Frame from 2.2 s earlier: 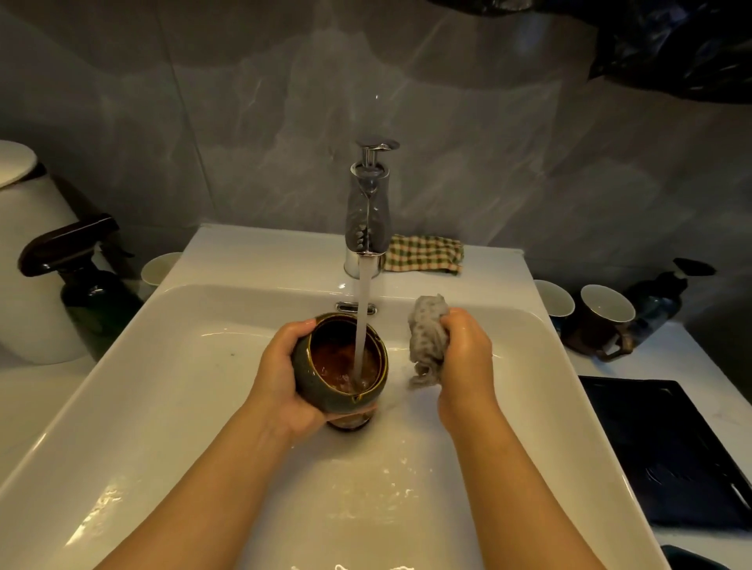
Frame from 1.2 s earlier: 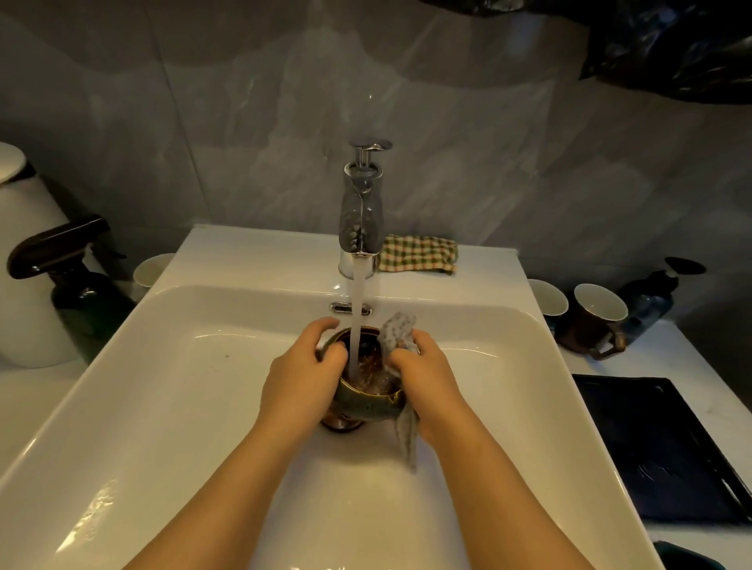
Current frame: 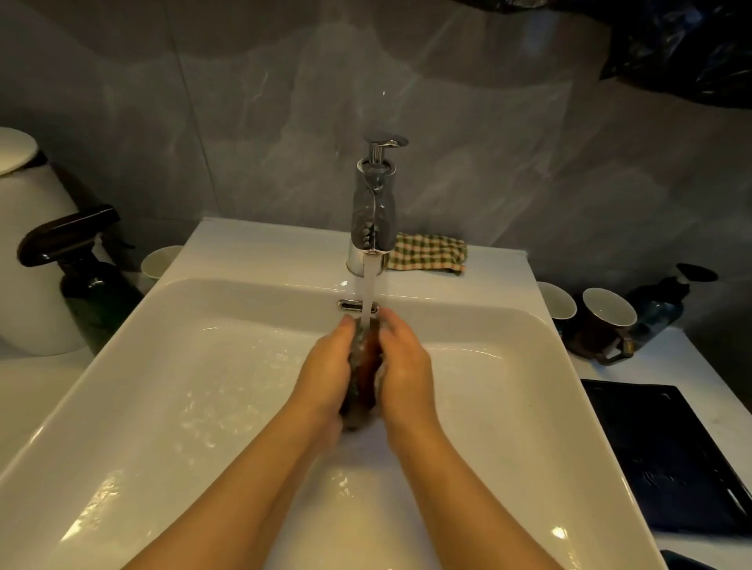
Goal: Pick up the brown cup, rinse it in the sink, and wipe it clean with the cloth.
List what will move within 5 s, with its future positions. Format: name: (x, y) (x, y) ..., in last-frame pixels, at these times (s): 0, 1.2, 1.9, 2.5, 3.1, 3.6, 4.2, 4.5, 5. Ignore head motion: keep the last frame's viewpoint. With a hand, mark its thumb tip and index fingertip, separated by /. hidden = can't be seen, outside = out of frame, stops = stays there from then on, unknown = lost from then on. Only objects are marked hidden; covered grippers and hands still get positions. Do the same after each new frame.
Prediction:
round brown ceramic cup: (363, 370) (352, 371) (333, 367) (338, 383) (351, 370) (349, 379) (351, 369) (351, 337) (368, 370)
grey speckled cloth: hidden (389, 325) (374, 377) (328, 332) (378, 402) (361, 375) (374, 411) (358, 419) (389, 431)
left hand: (353, 311)/(387, 323) (349, 317)/(384, 335) (310, 304)/(344, 324) (334, 317)/(364, 331) (332, 306)/(366, 325) (348, 315)/(383, 328) (335, 303)/(372, 323) (320, 302)/(358, 311) (351, 313)/(377, 325)
right hand: (372, 322)/(361, 299) (358, 309)/(366, 295) (358, 363)/(354, 331) (344, 329)/(318, 309) (373, 329)/(350, 333) (357, 312)/(334, 301) (373, 314)/(353, 323) (370, 318)/(350, 322) (392, 303)/(382, 314)

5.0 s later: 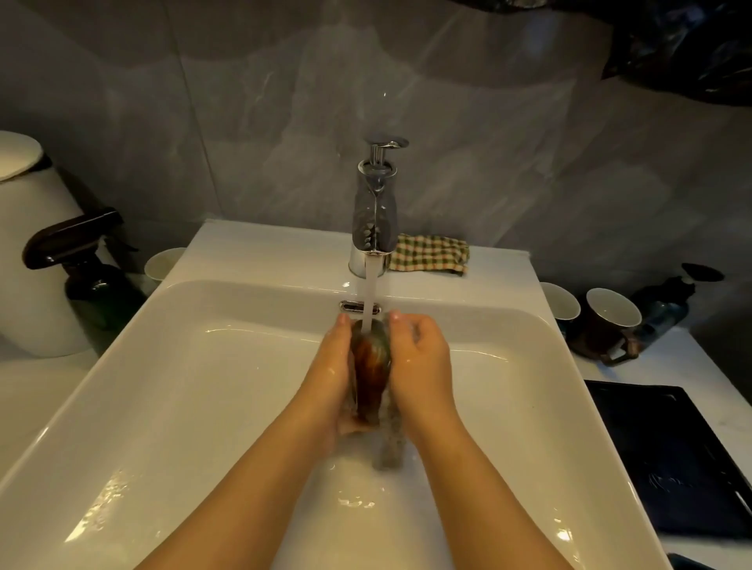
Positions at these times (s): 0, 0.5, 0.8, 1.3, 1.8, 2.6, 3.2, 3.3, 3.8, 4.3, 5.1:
round brown ceramic cup: (370, 371) (367, 398) (316, 353) (325, 360) (324, 357) (332, 366) (346, 377) (357, 377) (354, 367) (346, 371) (308, 332)
grey speckled cloth: (391, 433) (395, 333) (329, 322) (336, 332) (347, 333) (345, 346) (358, 359) (380, 355) (413, 362) (421, 375) (427, 291)
left hand: (353, 314)/(379, 326) (362, 332)/(402, 374) (294, 303)/(343, 317) (317, 306)/(363, 325) (323, 311)/(367, 331) (315, 312)/(359, 327) (342, 322)/(381, 340) (339, 328)/(378, 341) (341, 329)/(364, 332) (338, 334)/(350, 338) (319, 295)/(300, 267)
right hand: (394, 304)/(384, 315) (401, 306)/(421, 304) (362, 331)/(354, 303) (342, 340)/(329, 337) (325, 346)/(319, 345) (352, 348)/(351, 332) (353, 353)/(342, 352) (393, 327)/(376, 328) (412, 321)/(380, 340) (414, 356)/(415, 352) (400, 270)/(413, 230)

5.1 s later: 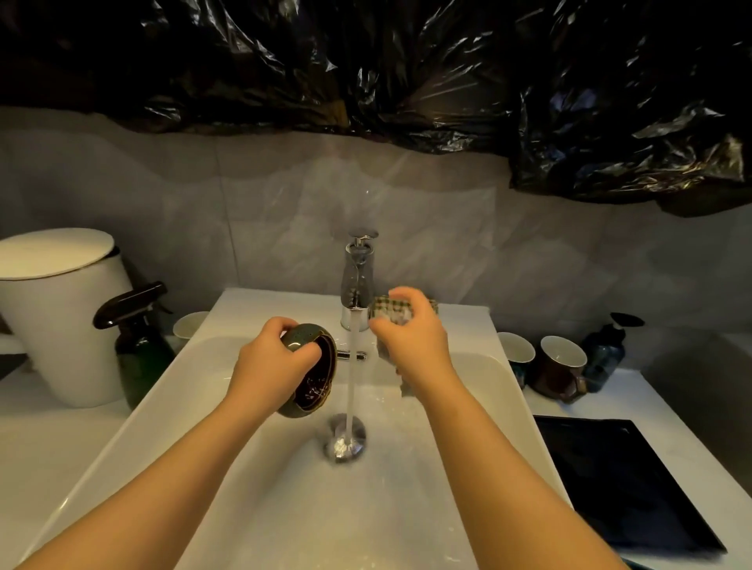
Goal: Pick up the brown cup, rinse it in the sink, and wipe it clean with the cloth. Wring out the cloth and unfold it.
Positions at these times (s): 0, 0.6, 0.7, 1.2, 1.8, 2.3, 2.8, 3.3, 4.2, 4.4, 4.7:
round brown ceramic cup: (308, 370) (308, 373) (306, 379) (310, 408) (341, 406) (339, 404) (322, 426) (534, 449) outside outside outside
grey speckled cloth: (394, 335) (375, 297) (387, 330) (402, 449) (396, 459) (397, 460) (392, 463) (570, 472) outside outside outside
left hand: (316, 341)/(302, 321) (308, 334)/(295, 328) (307, 345)/(294, 332) (319, 415)/(312, 365) (319, 443)/(354, 397) (317, 441)/(356, 393) (314, 396)/(313, 385) (495, 407)/(482, 400) outside/(679, 554) outside/(688, 547) (748, 527)/(726, 485)
right hand: (374, 320)/(383, 292) (355, 298)/(365, 249) (365, 317)/(382, 283) (410, 424)/(395, 422) (398, 430)/(387, 437) (399, 431)/(387, 438) (381, 419)/(382, 428) (535, 427)/(538, 409) outside outside (744, 492)/(721, 487)

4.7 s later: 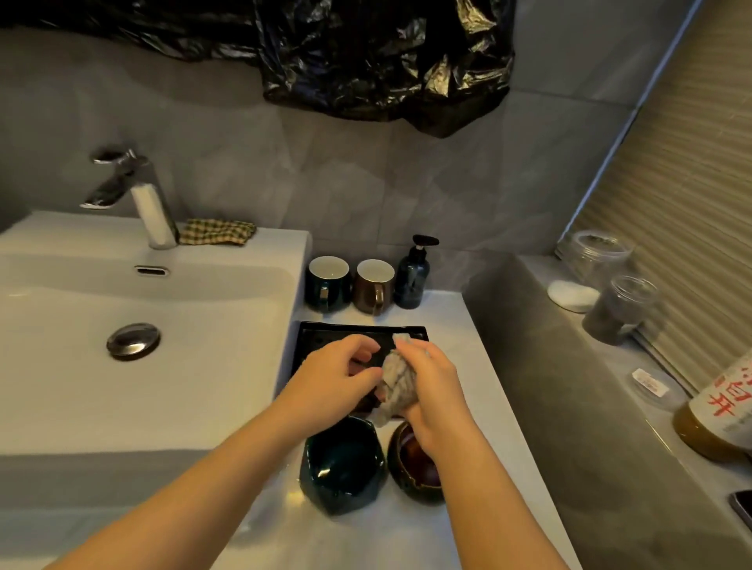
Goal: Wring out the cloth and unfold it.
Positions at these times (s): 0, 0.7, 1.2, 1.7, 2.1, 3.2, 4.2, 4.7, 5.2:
grey speckled cloth: (396, 382) (185, 331) (194, 334) (203, 337) (210, 340) hidden (206, 319) (192, 294) (178, 297)
left hand: (381, 363)/(386, 339) (184, 354)/(194, 337) (187, 366)/(208, 350) (193, 335)/(196, 337) (200, 341)/(200, 323) (195, 331)/(191, 341) (189, 295)/(197, 293) (167, 287)/(164, 267) (161, 254)/(154, 262)
right hand: (393, 342)/(387, 343) (209, 323)/(204, 302) (199, 344)/(154, 279) (221, 340)/(216, 344) (196, 366)/(204, 359) (216, 318)/(214, 315) (189, 307)/(198, 295) (202, 257)/(193, 256) (192, 285)/(221, 288)

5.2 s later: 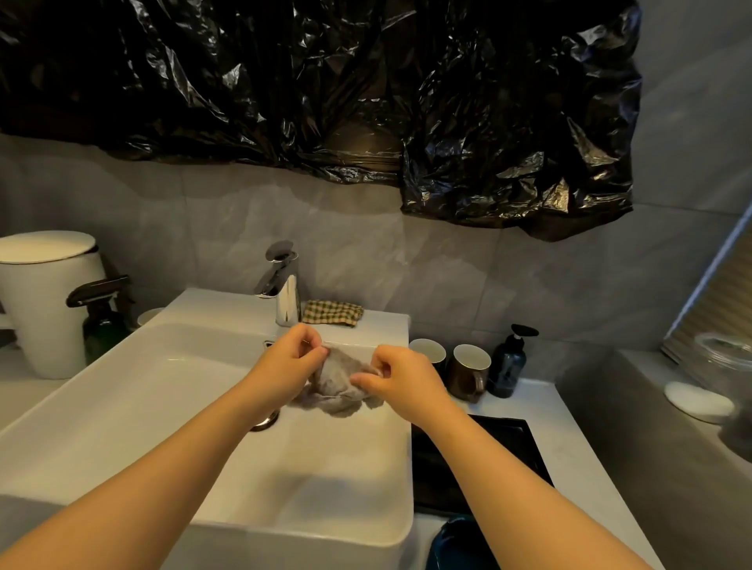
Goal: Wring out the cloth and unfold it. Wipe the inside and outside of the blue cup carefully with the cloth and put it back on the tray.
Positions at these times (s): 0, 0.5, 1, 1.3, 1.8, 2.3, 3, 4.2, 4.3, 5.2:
grey speckled cloth: (338, 383) (330, 382) (336, 380) (345, 417) (337, 398) (337, 396) (336, 382) (483, 503) (516, 532) (565, 551)
faceted blue ceramic cup: (461, 547) (461, 547) (461, 547) (461, 547) (461, 547) (461, 547) (461, 547) (461, 547) (461, 547) (676, 564)
left hand: (325, 343)/(322, 350) (301, 319)/(306, 332) (308, 365)/(309, 350) (293, 368)/(293, 338) (275, 341)/(272, 349) (270, 364)/(264, 341) (280, 341)/(274, 347) (455, 448)/(455, 443) (480, 481)/(478, 470) (534, 558)/(513, 536)
right hand: (349, 372)/(378, 379) (350, 369)/(362, 380) (359, 365)/(388, 374) (382, 389)/(388, 366) (404, 381)/(403, 361) (402, 368)/(413, 339) (391, 368)/(410, 373) (483, 472)/(473, 460) (523, 502)/(516, 488) (545, 481)/(542, 478)

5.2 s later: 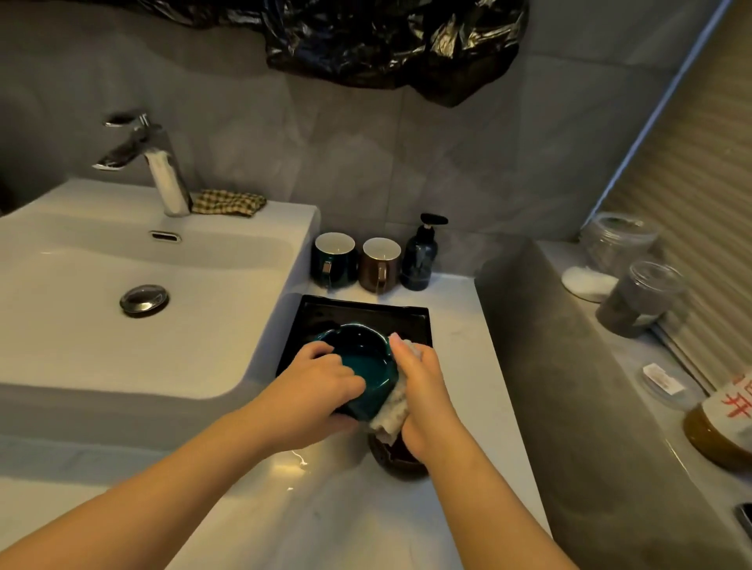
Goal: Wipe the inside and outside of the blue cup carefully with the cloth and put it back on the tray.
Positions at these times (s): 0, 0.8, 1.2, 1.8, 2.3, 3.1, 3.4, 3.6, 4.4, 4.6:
grey speckled cloth: (395, 402) (411, 357) (417, 355) (286, 318) (273, 313) (341, 264) (327, 287) (368, 255) (364, 310) (399, 284)
faceted blue ceramic cup: (355, 370) (362, 336) (347, 314) (226, 252) (221, 241) (308, 297) (300, 268) (330, 297) (343, 278) (351, 271)
left hand: (363, 408)/(352, 392) (345, 329)/(353, 323) (323, 302)/(320, 287) (207, 253)/(200, 196) (200, 282)/(208, 210) (289, 297)/(281, 285) (286, 288)/(284, 283) (307, 297)/(300, 283) (328, 293)/(325, 278) (324, 277)/(326, 256)
right hand: (386, 344)/(390, 344) (426, 323)/(424, 324) (451, 327)/(446, 327) (313, 281)/(305, 281) (299, 276)/(294, 276) (339, 253)/(342, 223) (308, 297)/(334, 255) (374, 247)/(372, 215) (385, 235)/(385, 215) (385, 227)/(373, 216)

